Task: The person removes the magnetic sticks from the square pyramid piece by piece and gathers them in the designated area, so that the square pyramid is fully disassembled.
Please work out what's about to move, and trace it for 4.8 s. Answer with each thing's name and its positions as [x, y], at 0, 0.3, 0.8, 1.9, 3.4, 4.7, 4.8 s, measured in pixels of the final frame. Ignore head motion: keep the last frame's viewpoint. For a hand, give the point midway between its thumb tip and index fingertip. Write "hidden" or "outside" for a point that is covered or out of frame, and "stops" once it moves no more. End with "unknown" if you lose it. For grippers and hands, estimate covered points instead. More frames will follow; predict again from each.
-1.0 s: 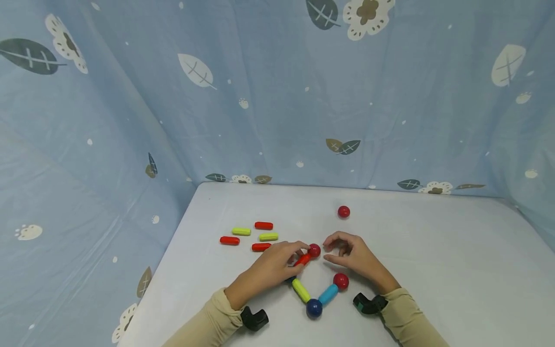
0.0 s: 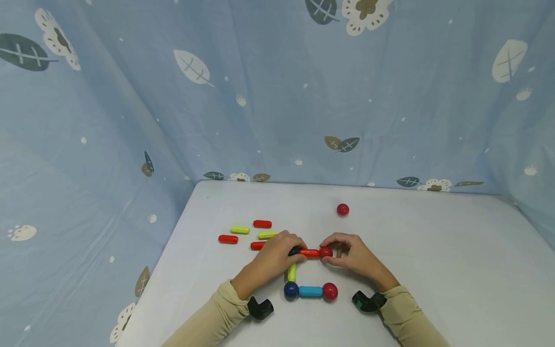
red magnetic ball: [326, 254] [327, 252] [345, 230] [358, 219] stops
red magnetic stick: [310, 254] [311, 254] [310, 255] [313, 255] [314, 253] [287, 227] [287, 227]
left hand: [305, 257] [306, 258] [305, 260] [309, 260] [311, 258] [282, 231] [282, 231]
right hand: [321, 256] [322, 255] [342, 230] [356, 218] stops

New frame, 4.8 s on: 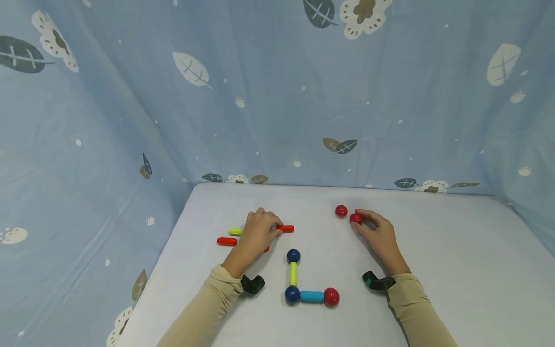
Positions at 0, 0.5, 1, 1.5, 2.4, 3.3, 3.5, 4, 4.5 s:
dark blue magnetic ball: [293, 255] [293, 255] [294, 256] [319, 267] [320, 260] [368, 220] stops
yellow-green magnetic stick: [293, 274] [293, 274] [294, 275] [302, 268] [303, 264] stops
dark blue magnetic ball: [292, 295] [292, 295] [293, 296] [287, 269] hidden hidden hidden hidden hidden
light blue magnetic stick: [312, 297] [312, 297] [312, 296] [291, 290] stops
red magnetic ball: [331, 297] [331, 297] [332, 298] [296, 309] stops
left hand: [281, 232] [286, 245] [293, 289] [299, 274] stops
right hand: [354, 220] [354, 220] [354, 218] [349, 220] [315, 264] [366, 221] stops

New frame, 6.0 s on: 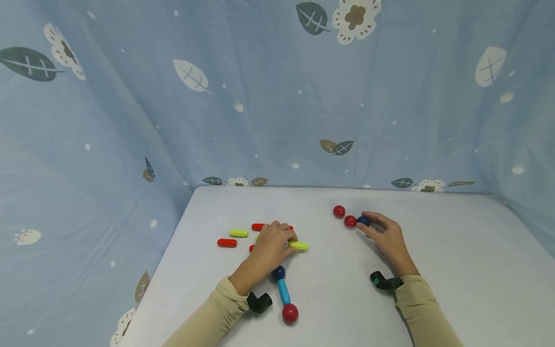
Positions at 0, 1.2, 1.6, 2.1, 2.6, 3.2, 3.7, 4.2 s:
light blue magnetic stick: [284, 292] [279, 293] [293, 288] [300, 272] [300, 266] stops
red magnetic ball: [290, 313] [286, 314] [310, 298] [317, 272] [317, 265] [329, 251] [381, 222] [379, 224]
left hand: [295, 250] [285, 275] [287, 293] [295, 278] [296, 271] stops
right hand: [360, 220] [361, 220] [366, 216] [330, 249] [314, 268] [327, 254] [383, 222] [382, 223]

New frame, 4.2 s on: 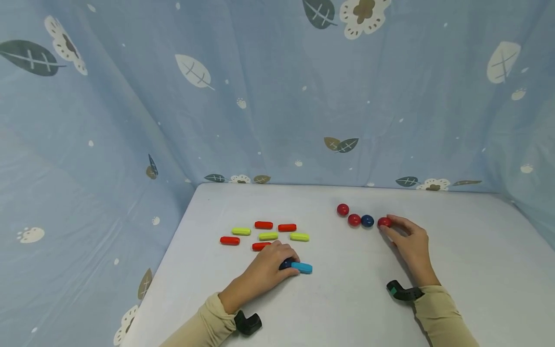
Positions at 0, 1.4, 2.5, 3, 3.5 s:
dark blue magnetic ball: [286, 264] [313, 267] [317, 262] [389, 217] [399, 223]
light blue magnetic stick: [302, 267] [295, 269] [272, 260] [266, 262] [266, 262]
left hand: [297, 272] [302, 275] [279, 268] [304, 309] [305, 308]
right hand: [387, 222] [311, 269] [316, 265] [392, 218] [402, 221]

